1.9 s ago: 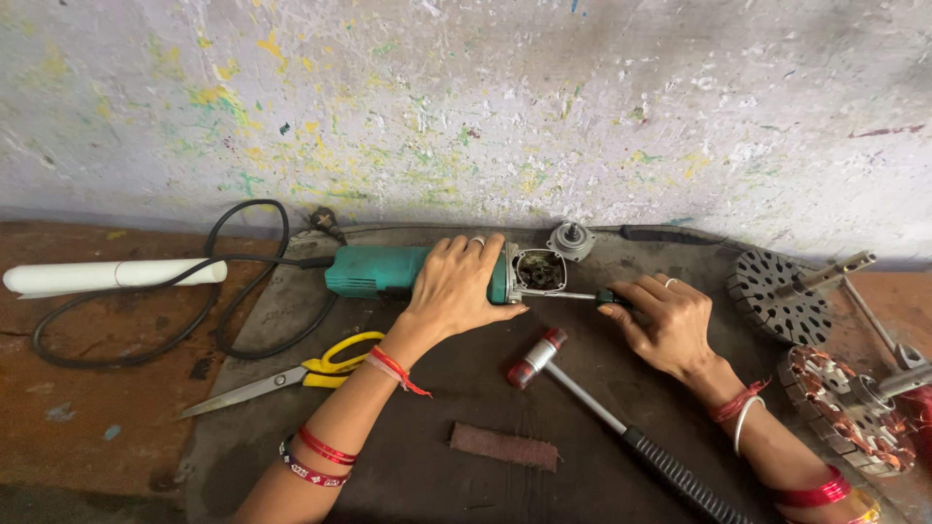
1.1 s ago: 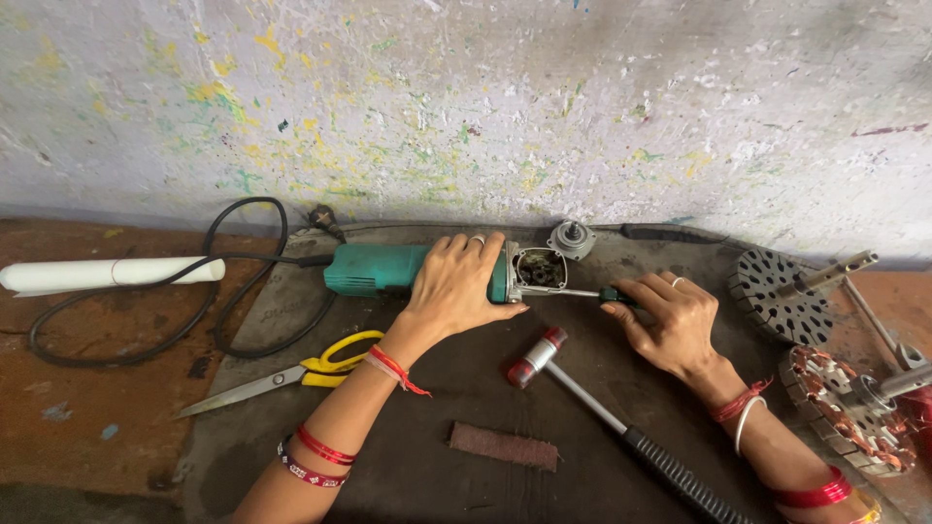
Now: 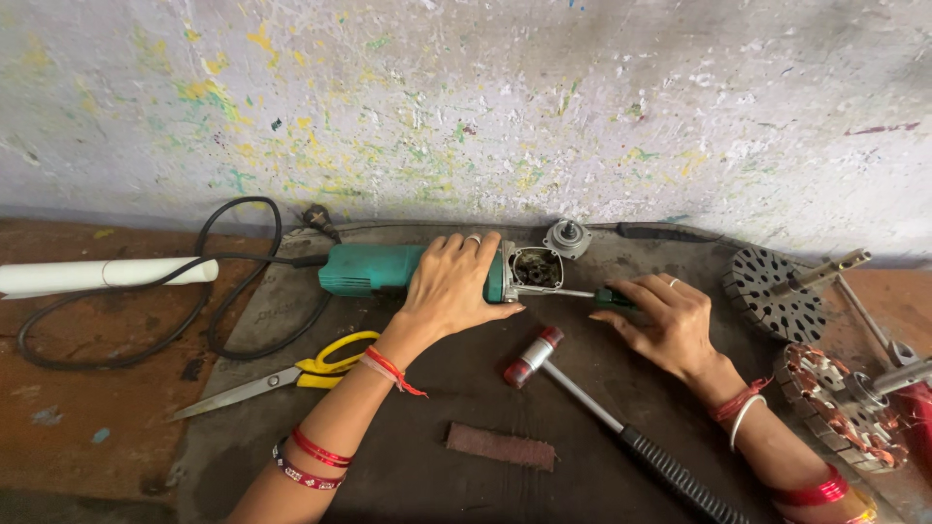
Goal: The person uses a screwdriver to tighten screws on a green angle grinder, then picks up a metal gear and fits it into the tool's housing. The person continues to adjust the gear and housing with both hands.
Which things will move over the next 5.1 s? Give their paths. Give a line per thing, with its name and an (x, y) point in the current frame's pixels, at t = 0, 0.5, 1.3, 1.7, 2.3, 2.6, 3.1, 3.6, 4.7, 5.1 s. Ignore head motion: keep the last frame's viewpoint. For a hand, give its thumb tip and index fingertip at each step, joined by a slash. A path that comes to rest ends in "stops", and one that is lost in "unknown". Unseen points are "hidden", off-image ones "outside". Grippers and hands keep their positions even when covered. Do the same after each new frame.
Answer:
green-handled screwdriver: (593, 295) (592, 298) (584, 304) (600, 288) (616, 302) (647, 331) stops
metal gear and spindle assembly: (566, 239) (566, 239) (566, 239) (566, 239) (566, 239) (566, 239) (569, 237) (588, 228) (533, 270) (534, 272)
left hand: (518, 311)/(489, 237) (521, 312)/(490, 237) (519, 311)/(487, 244) (519, 309)/(491, 236) (520, 309)/(489, 234) (521, 309)/(489, 236) (523, 311)/(491, 238) (527, 312)/(500, 223) (544, 310)/(530, 231) (546, 312)/(535, 234)
right hand: (606, 314)/(617, 284) (602, 310)/(616, 288) (593, 315)/(611, 300) (612, 295)/(629, 283) (618, 291)/(637, 281) (590, 261)/(604, 222) (563, 255)/(582, 208) (612, 216)/(592, 211) (567, 243)/(530, 286) (562, 246)/(525, 281)

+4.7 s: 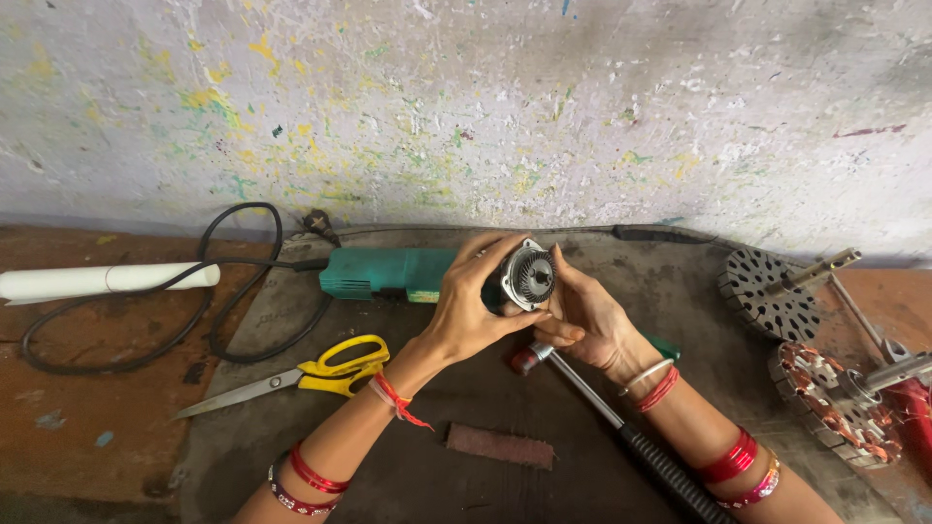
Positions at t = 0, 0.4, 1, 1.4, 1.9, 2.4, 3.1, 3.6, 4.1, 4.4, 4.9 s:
metal gear and spindle assembly: (529, 277) (530, 279) (493, 245) (506, 260) (507, 276) (516, 284) (516, 273) (525, 263) (517, 257) (520, 271) (519, 267)
left hand: (540, 316)/(525, 238) (541, 318)/(530, 241) (507, 286)/(493, 216) (514, 296)/(507, 228) (521, 305)/(500, 244) (511, 306)/(503, 253) (531, 308)/(504, 239) (525, 302)/(519, 234) (517, 290)/(509, 227) (520, 306)/(518, 241) (517, 298)/(514, 241)
right hand: (563, 249)/(526, 292) (558, 252)/(521, 287) (565, 244)/(548, 238) (542, 269)/(550, 240) (524, 303)/(535, 267) (522, 329)/(508, 306) (544, 271)/(545, 256) (548, 268)/(555, 261) (539, 275)/(547, 249) (548, 278)/(557, 266) (540, 282)/(550, 259)

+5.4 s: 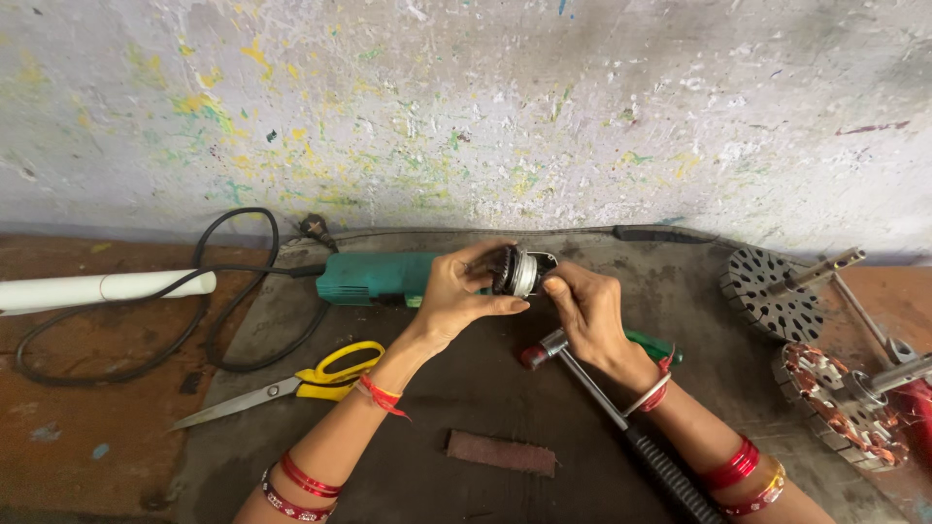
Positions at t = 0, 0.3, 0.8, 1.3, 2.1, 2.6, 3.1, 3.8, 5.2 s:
right hand: (540, 273)/(549, 281) (537, 283)/(548, 263) (536, 285)/(550, 255) (539, 278)/(548, 276) (537, 280)/(548, 259) (538, 284)/(551, 257) (543, 277)/(549, 269) stops

